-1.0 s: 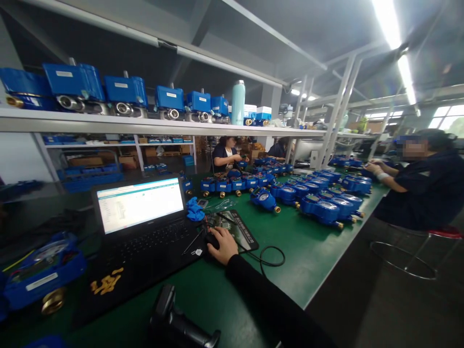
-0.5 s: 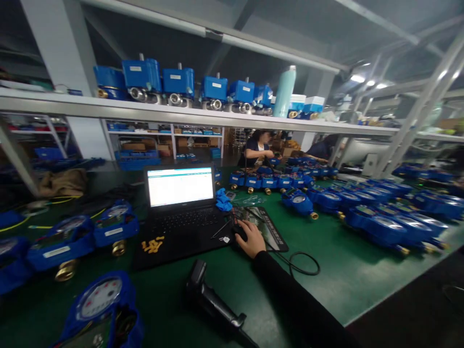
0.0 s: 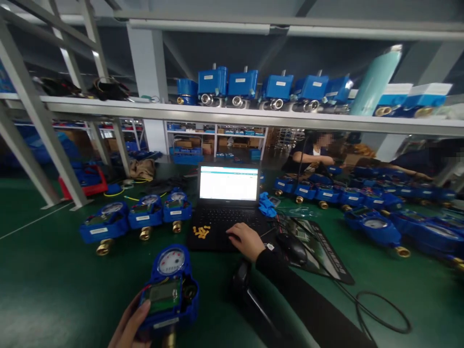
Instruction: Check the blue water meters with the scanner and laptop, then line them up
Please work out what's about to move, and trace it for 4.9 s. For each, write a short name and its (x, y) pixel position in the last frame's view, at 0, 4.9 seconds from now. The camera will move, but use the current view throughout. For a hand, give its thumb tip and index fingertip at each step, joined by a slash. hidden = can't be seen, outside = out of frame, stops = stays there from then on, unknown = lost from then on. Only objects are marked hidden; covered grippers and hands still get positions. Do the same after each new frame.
blue water meter with open top: (375, 228) (394, 254)
right hand: (232, 236)/(226, 233) (428, 253)/(413, 258)

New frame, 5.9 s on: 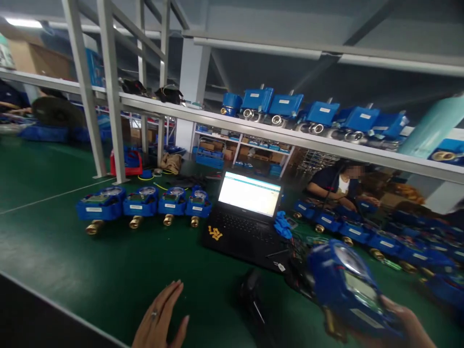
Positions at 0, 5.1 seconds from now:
blue water meter with open top: (348, 288) (187, 284)
black handheld barcode scanner: (254, 302) (248, 332)
left hand: (182, 318)/(180, 287) (167, 316)/(163, 283)
right hand: (373, 292)/(350, 286) outside/(241, 337)

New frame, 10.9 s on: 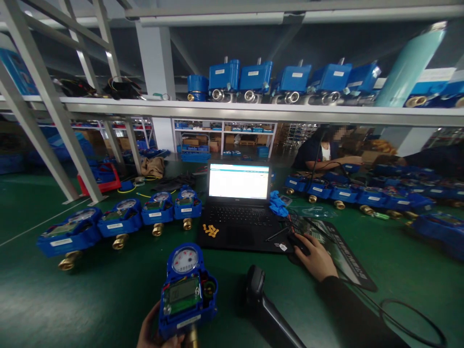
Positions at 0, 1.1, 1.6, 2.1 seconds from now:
black handheld barcode scanner: (264, 304) (264, 295) (273, 331) (270, 341)
right hand: (297, 245)/(296, 235) (271, 317)/(262, 288) outside/(263, 346) outside

